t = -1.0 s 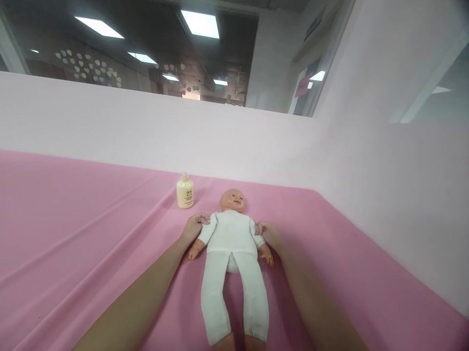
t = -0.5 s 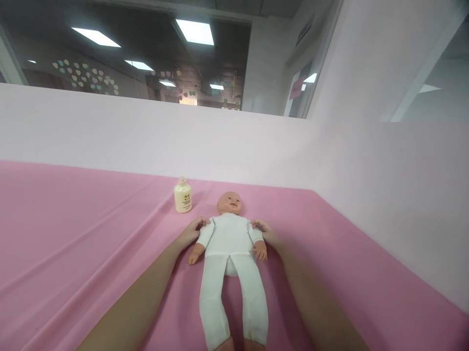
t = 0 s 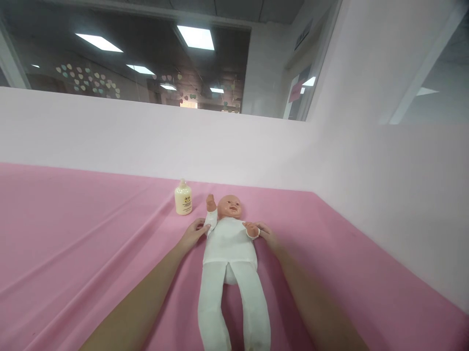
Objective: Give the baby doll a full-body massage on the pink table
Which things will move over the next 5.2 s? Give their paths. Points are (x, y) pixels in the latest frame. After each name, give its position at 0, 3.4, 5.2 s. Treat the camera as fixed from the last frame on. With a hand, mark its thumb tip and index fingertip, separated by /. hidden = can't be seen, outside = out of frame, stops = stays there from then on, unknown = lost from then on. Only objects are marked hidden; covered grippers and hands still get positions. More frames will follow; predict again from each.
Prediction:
left hand: (210, 225)/(210, 223) (209, 226)/(207, 218) (206, 232)/(204, 231)

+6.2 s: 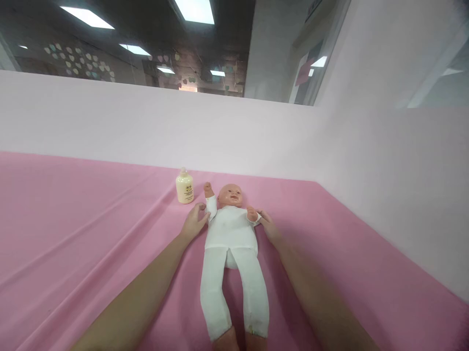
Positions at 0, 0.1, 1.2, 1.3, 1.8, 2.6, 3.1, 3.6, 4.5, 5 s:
right hand: (256, 216)/(253, 213) (256, 215)/(255, 210) (257, 215)/(255, 210) (256, 216)/(255, 210) (256, 218)/(257, 209) (258, 228)/(256, 226) (256, 233)/(251, 226) (257, 225)/(253, 220) (257, 215)/(255, 210) (257, 215)/(262, 208)

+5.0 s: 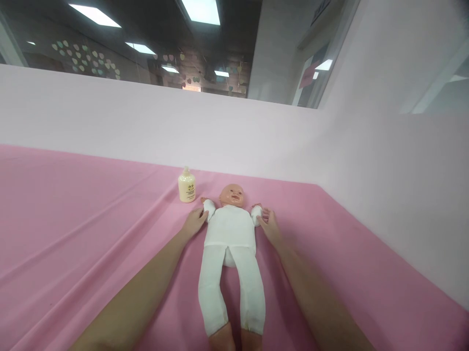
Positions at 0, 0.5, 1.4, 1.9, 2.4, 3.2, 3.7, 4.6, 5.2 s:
left hand: (208, 211)/(205, 218) (212, 214)/(212, 205) (208, 219)/(206, 216) (211, 215)/(211, 209) (209, 212)/(208, 205) (209, 212)/(210, 205) (210, 215)/(202, 196) (206, 220)/(209, 215) (206, 225)/(213, 214)
right hand: (258, 216)/(263, 209) (258, 217)/(266, 204) (256, 225)/(255, 220) (259, 224)/(252, 219) (261, 213)/(263, 205) (257, 216)/(256, 206) (259, 219)/(261, 207) unknown

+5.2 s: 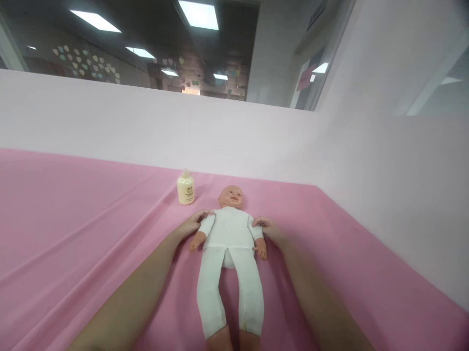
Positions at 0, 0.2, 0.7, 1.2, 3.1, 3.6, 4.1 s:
left hand: (205, 227)/(212, 216) (209, 222)/(214, 213) (211, 214)/(209, 207) (208, 214)/(209, 205) (192, 204)/(190, 201) unknown
right hand: (256, 229)/(254, 226) (256, 227)/(254, 224) (256, 218)/(254, 214) (257, 217)/(256, 210) (275, 228)/(275, 223) (258, 293)/(252, 283) (254, 326)/(244, 344)

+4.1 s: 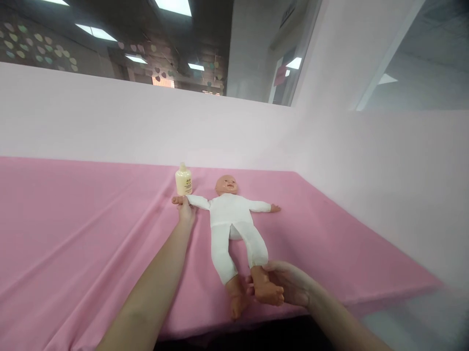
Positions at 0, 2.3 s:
left hand: (186, 194)/(186, 194) (209, 200)/(203, 194)
right hand: (262, 268)/(257, 280) (273, 257)/(253, 264)

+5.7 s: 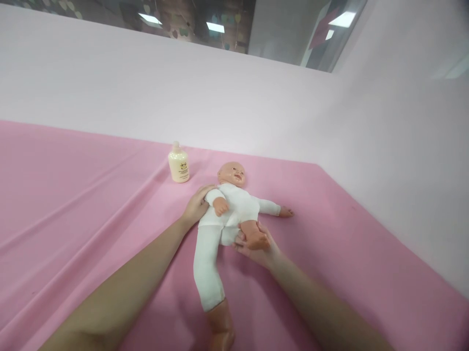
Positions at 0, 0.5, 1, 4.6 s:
left hand: (213, 199)/(217, 188) (212, 198)/(217, 189) (206, 190)/(207, 184) (210, 200)/(220, 190)
right hand: (255, 222)/(241, 230) (253, 222)/(241, 232) (263, 282)/(240, 285) (259, 218)/(247, 229)

